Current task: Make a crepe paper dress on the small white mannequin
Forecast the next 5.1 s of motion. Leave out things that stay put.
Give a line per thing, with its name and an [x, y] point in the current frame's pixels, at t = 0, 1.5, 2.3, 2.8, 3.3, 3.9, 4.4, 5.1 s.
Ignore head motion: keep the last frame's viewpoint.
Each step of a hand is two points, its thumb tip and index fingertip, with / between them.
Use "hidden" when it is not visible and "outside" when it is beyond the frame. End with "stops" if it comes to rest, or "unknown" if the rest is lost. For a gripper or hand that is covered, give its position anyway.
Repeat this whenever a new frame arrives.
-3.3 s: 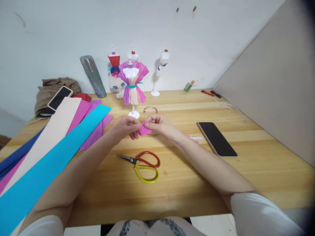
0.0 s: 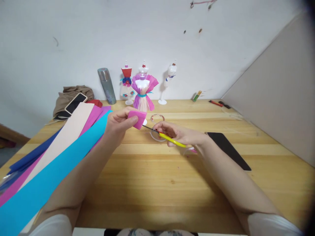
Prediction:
small pink crepe paper piece: [137, 119] [145, 125] stops
left hand: [140, 117]/[138, 120] [148, 124]/[146, 127] [148, 123]/[146, 126] stops
right hand: [164, 146]/[155, 132] [166, 140]/[153, 136] [166, 138]/[154, 136] [164, 140]/[155, 137] [159, 140]/[158, 137] [158, 139]/[157, 136] [155, 139]/[156, 136] [155, 140]/[164, 138]

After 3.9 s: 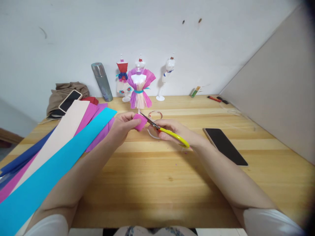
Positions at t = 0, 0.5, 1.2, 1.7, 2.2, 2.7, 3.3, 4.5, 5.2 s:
small pink crepe paper piece: [140, 122] [139, 122] [139, 122] [124, 111] [126, 112] [131, 114] [133, 116] [142, 124] [148, 136]
scissors with red and yellow handles: [163, 130] [162, 130] [161, 130] [155, 135] [151, 160] stops
left hand: [145, 121]/[141, 125] [143, 121]/[141, 124] [142, 121]/[139, 124] [127, 109]/[127, 110] [128, 110]/[128, 112] [133, 113]/[131, 117] [136, 114]/[136, 118] [146, 123]/[145, 126] [152, 138]/[149, 141]
right hand: [155, 137]/[154, 134] [152, 137]/[152, 134] [151, 138]/[161, 136] [151, 138]/[151, 136] [148, 154]/[147, 154] [139, 144]/[139, 147] [189, 135]/[190, 137] unknown

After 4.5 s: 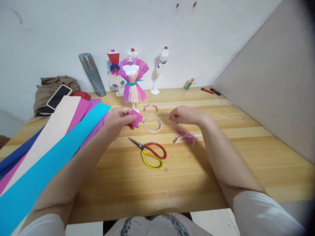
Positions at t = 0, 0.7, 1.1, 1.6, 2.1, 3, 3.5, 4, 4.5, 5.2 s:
small pink crepe paper piece: [136, 118] [143, 130] [146, 125] [144, 123] [143, 121] [143, 120] [144, 120] [144, 122] [144, 119] [147, 120]
left hand: [140, 117]/[139, 119] [147, 132]/[144, 135] [147, 126]/[144, 131] [150, 126]/[144, 128] [149, 124]/[144, 122] [149, 121]/[144, 121] [148, 122]/[143, 122] [148, 124]/[144, 125] [147, 120]/[143, 124] [146, 120]/[147, 115]

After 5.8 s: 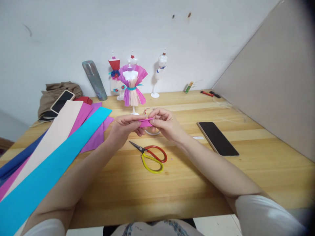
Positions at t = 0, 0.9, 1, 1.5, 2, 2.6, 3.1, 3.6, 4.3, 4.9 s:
left hand: [145, 123]/[147, 119] [141, 118]/[144, 122] [140, 115]/[144, 124] [150, 124]/[143, 128] [148, 127]/[145, 124] [148, 123]/[142, 128] [149, 122]/[143, 130] [149, 126]/[142, 129] [149, 127]/[143, 128] [148, 126]/[142, 125]
right hand: [146, 122]/[149, 119] [146, 123]/[150, 120] [145, 123]/[150, 121] [143, 125]/[145, 121] [143, 125]/[148, 126] stops

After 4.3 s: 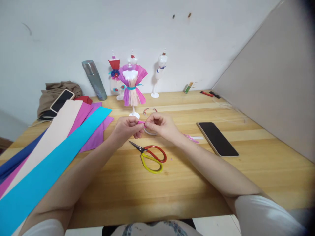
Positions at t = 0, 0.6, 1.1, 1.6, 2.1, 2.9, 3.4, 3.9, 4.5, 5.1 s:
small pink crepe paper piece: [142, 123] [143, 123] [144, 124] [145, 123] [143, 123] [142, 126] [142, 127] [143, 130] [143, 130] [144, 123]
left hand: [149, 127]/[143, 128] [147, 126]/[142, 125] [149, 127]/[144, 124] [148, 124]/[143, 123] [149, 124]/[142, 123] [146, 120]/[142, 128] [148, 122]/[143, 129] [148, 126]/[145, 133] [148, 125]/[144, 134] [147, 119]/[145, 124]

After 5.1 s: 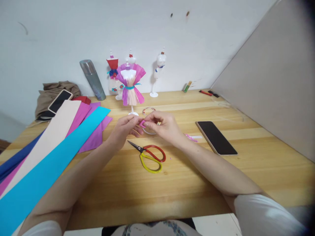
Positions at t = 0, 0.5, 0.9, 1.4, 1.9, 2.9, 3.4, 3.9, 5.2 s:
small pink crepe paper piece: [142, 123] [143, 124] [144, 126] [145, 130] [145, 127] [143, 124] [144, 125] [145, 126] [143, 127]
left hand: [145, 118]/[144, 124] [147, 125]/[143, 127] [149, 126]/[145, 129] [149, 129]/[145, 133] [147, 118]/[146, 134] [148, 126]/[140, 124] [148, 126]/[142, 124] [144, 125]/[145, 126] [147, 122]/[144, 130]
right hand: [141, 122]/[144, 126] [145, 115]/[145, 123] [141, 122]/[147, 124] [144, 127]/[143, 127] [143, 125]/[146, 126] [141, 125]/[146, 123] [143, 125]/[146, 122] [146, 116]/[147, 123] [147, 124]/[144, 125]

